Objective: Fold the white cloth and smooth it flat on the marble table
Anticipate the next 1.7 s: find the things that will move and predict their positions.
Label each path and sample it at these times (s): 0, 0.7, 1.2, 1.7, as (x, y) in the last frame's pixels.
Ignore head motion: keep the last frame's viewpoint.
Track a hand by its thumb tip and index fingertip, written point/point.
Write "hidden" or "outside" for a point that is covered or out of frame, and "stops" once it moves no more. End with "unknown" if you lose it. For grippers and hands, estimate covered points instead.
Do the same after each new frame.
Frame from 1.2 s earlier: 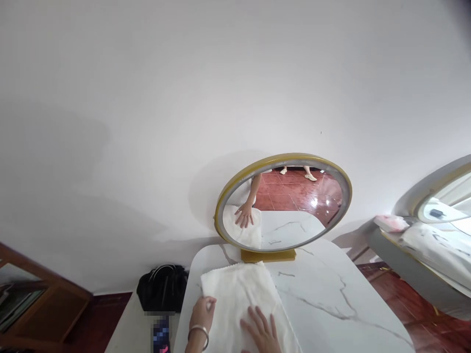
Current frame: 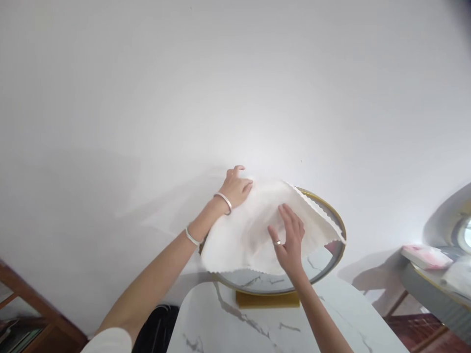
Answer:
white cloth: (261, 227) (265, 229) (271, 237) (260, 225)
left hand: (249, 184)/(254, 182) (261, 195)/(258, 186) (288, 195)/(294, 186) (223, 194)/(227, 200)
right hand: (277, 227)/(279, 208) (258, 218)/(266, 200) (280, 220)/(297, 205) (246, 222)/(248, 204)

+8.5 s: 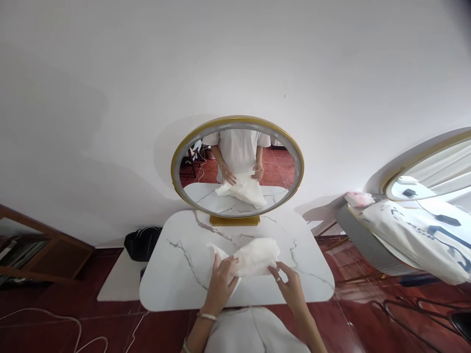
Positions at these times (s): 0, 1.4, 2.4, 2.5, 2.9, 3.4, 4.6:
white cloth: (250, 258) (257, 273) (260, 258) (251, 254) (253, 270) (284, 298) (361, 311)
left hand: (234, 273)/(241, 263) (214, 265)/(216, 267) (193, 248)/(195, 247) (193, 248)/(197, 248) (188, 262)/(194, 260) (218, 275)/(217, 277) (290, 291)/(282, 297)
right hand: (270, 267)/(270, 267) (300, 261)/(298, 258) (329, 250)/(335, 248) (321, 247)/(326, 244) (317, 262)/(322, 251) (377, 329)/(385, 306) (441, 303)/(426, 277)

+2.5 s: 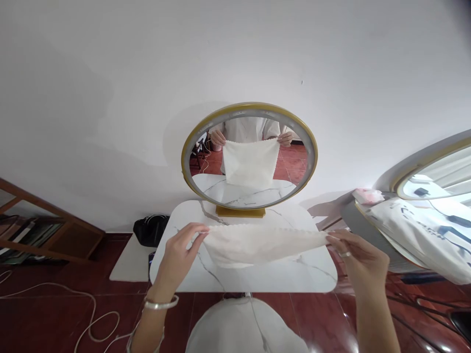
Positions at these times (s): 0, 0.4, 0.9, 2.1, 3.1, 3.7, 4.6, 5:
white cloth: (261, 244) (262, 259) (292, 287) (369, 303) (290, 265) (289, 257) (289, 252) (290, 239)
left hand: (205, 236)/(207, 236) (199, 249)/(204, 247) (228, 262)/(226, 265) (300, 280)/(291, 286) (259, 228)/(260, 229) (270, 229)/(267, 216) (275, 230)/(276, 219) (281, 209)/(278, 203)
right hand: (332, 241)/(337, 238) (326, 255)/(332, 245) (385, 321)/(393, 300) (452, 301)/(438, 276) (310, 236)/(310, 232) (287, 229)/(285, 221) (280, 227)/(280, 216) (285, 208)/(286, 201)

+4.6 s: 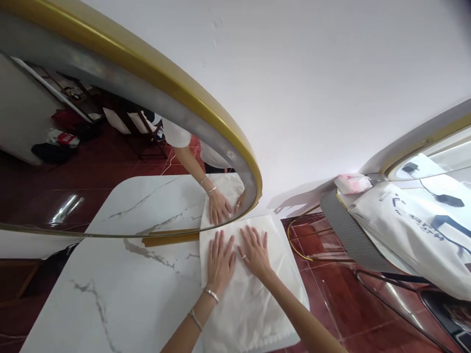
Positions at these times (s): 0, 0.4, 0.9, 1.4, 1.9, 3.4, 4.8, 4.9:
white cloth: (249, 284) (254, 258) (256, 288) (256, 241) (254, 288) (216, 287) (142, 307) (149, 305)
left hand: (232, 252)/(234, 236) (244, 217)/(241, 208) (242, 290)/(243, 268) (241, 238)/(246, 227) (248, 320)/(245, 291) (201, 255)/(195, 238) (152, 316)/(153, 290) (158, 316)/(159, 289)
right hand: (241, 245)/(241, 228) (250, 213)/(252, 202) (260, 274)/(267, 251) (259, 224)/(263, 212) (262, 316)/(265, 287) (223, 255)/(228, 237) (165, 286)/(154, 272) (171, 298)/(162, 282)

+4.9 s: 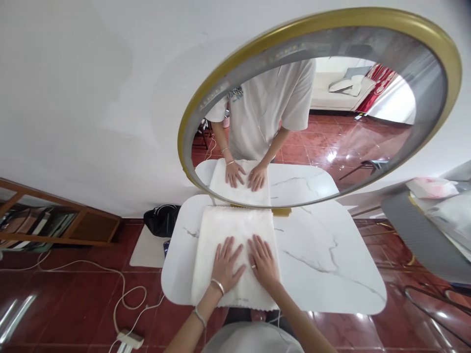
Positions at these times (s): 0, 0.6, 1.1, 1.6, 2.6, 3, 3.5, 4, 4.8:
white cloth: (237, 255) (252, 258) (213, 254) (209, 234) (208, 230) (203, 259) (255, 253) (224, 252) (269, 260)
left hand: (242, 265)/(243, 245) (238, 229)/(238, 214) (206, 228)/(207, 215) (202, 204)/(203, 194) (204, 230)/(195, 218) (192, 271)/(183, 259) (247, 256)/(237, 240) (215, 259)/(208, 246) (241, 231)/(241, 231)
right hand: (252, 254)/(249, 240) (251, 232)/(251, 218) (221, 229)/(220, 214) (213, 204)/(215, 193) (212, 216)/(212, 204) (200, 287)/(197, 264) (252, 272)/(251, 254) (224, 272)/(221, 254) (272, 275)/(268, 257)

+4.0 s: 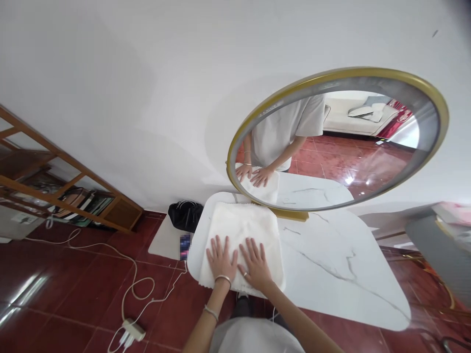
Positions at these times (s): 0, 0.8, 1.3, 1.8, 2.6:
white cloth: (242, 245) (285, 259) (292, 257) (314, 190) (315, 137)
left hand: (234, 251)/(228, 237) (259, 229)/(259, 230) (279, 220)/(283, 221) (320, 144)/(338, 131) (301, 91)/(304, 77)
right hand: (241, 264)/(240, 245) (288, 274)/(285, 255) (286, 272)/(283, 258) (313, 213)/(332, 194) (319, 121)/(358, 83)

